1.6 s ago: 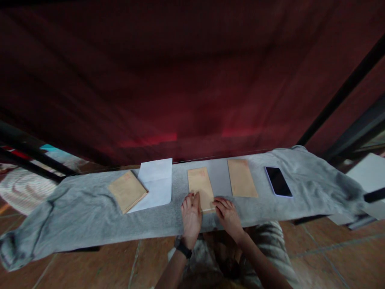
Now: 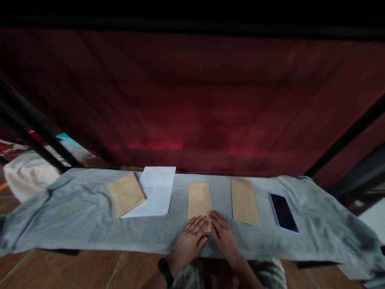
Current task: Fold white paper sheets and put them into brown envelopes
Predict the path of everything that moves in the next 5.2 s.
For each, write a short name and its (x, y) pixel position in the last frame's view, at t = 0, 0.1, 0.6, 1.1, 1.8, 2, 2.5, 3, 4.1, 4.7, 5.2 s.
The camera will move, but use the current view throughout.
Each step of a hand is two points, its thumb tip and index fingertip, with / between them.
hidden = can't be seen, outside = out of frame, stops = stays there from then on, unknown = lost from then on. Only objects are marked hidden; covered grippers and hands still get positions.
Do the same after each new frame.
brown envelope: (200, 206) (199, 205) (199, 205) (199, 205) (200, 205) (199, 205) (200, 204) (200, 203) (211, 195) (203, 207) (202, 205)
left hand: (208, 239)/(211, 224) (206, 239)/(210, 225) (202, 233)/(209, 225) (199, 228)/(205, 223) (192, 228)/(198, 213) (213, 232)/(216, 218) (213, 202)/(212, 192) (207, 212)/(205, 199) (209, 223)/(204, 208) (193, 229)/(195, 217) (211, 207)/(207, 195)
right hand: (214, 227)/(207, 218) (209, 221)/(204, 210) (203, 197)/(204, 188) (213, 224)/(209, 212) (204, 245)/(204, 229) (205, 248)/(201, 231) (203, 247)/(203, 230) (202, 246)/(202, 230) (214, 220)/(208, 222) (211, 233)/(206, 234) (209, 241)/(208, 225)

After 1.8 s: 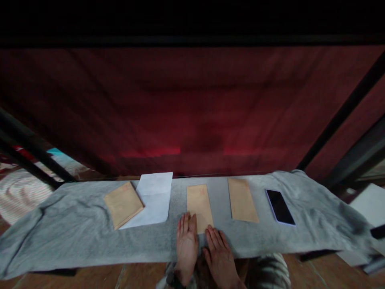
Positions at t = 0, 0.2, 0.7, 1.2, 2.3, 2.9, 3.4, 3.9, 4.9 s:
brown envelope: (199, 208) (198, 208) (199, 207) (199, 207) (208, 197) (202, 210) stops
left hand: (192, 233)/(197, 217) (214, 234)/(215, 220) (212, 204)/(210, 194) (206, 215)/(204, 202) (208, 225)/(202, 211) (194, 234)/(195, 221) (210, 209)/(206, 198) (212, 204)/(210, 193) (206, 241)/(213, 229)
right hand: (206, 249)/(204, 232) (207, 251)/(202, 234) (205, 250)/(203, 233) (204, 250)/(203, 233) (213, 222)/(208, 224) (211, 236)/(207, 237) (210, 243)/(208, 228) (210, 243)/(208, 228) (220, 241)/(212, 234)

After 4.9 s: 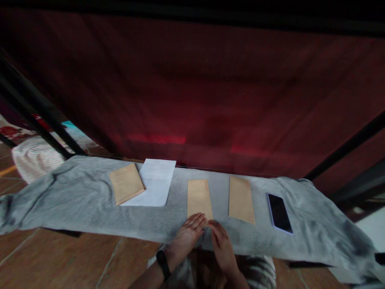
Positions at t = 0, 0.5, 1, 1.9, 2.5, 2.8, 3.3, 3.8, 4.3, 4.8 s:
left hand: (200, 231)/(208, 221) (195, 231)/(208, 226) (195, 234)/(206, 225) (208, 203)/(209, 191) (205, 208)/(207, 195) (200, 229)/(206, 216) (198, 247)/(204, 225) (197, 249)/(202, 226) (196, 247)/(202, 225) (195, 243)/(203, 226)
right hand: (213, 233)/(206, 225) (204, 213)/(200, 203) (203, 197)/(204, 187) (207, 238)/(202, 223) (202, 238)/(203, 223) (206, 237)/(203, 223) (211, 241)/(208, 226) (212, 237)/(209, 227) (212, 222)/(210, 217) (212, 220)/(211, 220)

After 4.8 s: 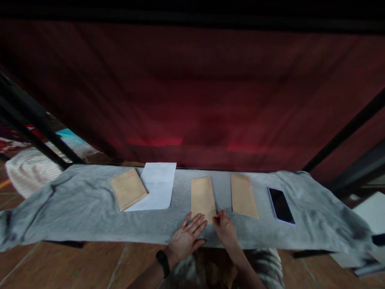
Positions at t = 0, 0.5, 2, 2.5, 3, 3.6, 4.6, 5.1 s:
brown envelope: (203, 199) (207, 191) (243, 197) stops
white paper sheet: (156, 186) (156, 186) (159, 188) (198, 197) (203, 198) stops
left hand: (202, 242)/(209, 225) (200, 234)/(204, 218) (164, 211)/(167, 206) (209, 227)/(214, 224) (215, 229)/(217, 221) (206, 223)/(206, 208) (205, 209)/(202, 196) (198, 200)/(193, 190)
right hand: (217, 218)/(216, 218) (223, 210)/(219, 208) (254, 219)/(259, 214) (238, 221)/(236, 215) (224, 214)/(221, 206) (211, 213)/(210, 203) (213, 212)/(216, 198) (213, 210)/(216, 199)

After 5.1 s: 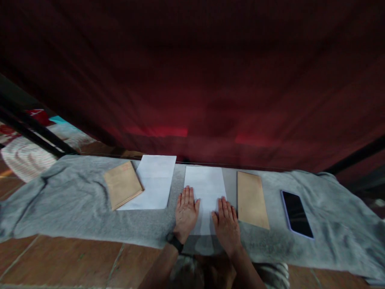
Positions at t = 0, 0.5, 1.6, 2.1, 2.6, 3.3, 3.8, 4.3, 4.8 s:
left hand: (198, 202)/(193, 189) (195, 202)/(192, 189) (200, 177)/(194, 168) (197, 188)/(192, 178) (201, 209)/(197, 195) (205, 222)/(203, 205) (207, 231)/(210, 214) (207, 228)/(206, 211) (202, 232)/(200, 214)
right hand: (215, 214)/(219, 201) (196, 185)/(197, 177) (208, 179)/(211, 170) (208, 178)/(211, 170) (208, 182)/(210, 174) unknown

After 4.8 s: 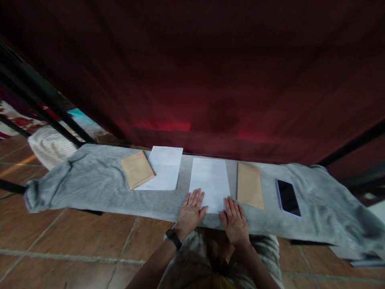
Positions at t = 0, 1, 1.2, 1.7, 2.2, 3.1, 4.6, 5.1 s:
white paper sheet: (210, 185) (210, 185) (210, 184) (210, 184) (209, 185) (210, 192) (209, 191) (211, 196)
left hand: (206, 208)/(205, 194) (197, 211)/(194, 196) (199, 210)/(198, 196) (206, 198)/(209, 186) (194, 196)/(193, 187) (206, 193)/(207, 182) (191, 218)/(198, 207) (192, 221)/(196, 216)
right hand: (222, 214)/(226, 200) (223, 216)/(226, 202) (223, 215)/(226, 201) (210, 196)/(211, 187) (218, 197)/(222, 187) (214, 195)/(215, 185) (218, 211)/(219, 199) (239, 212)/(231, 206)

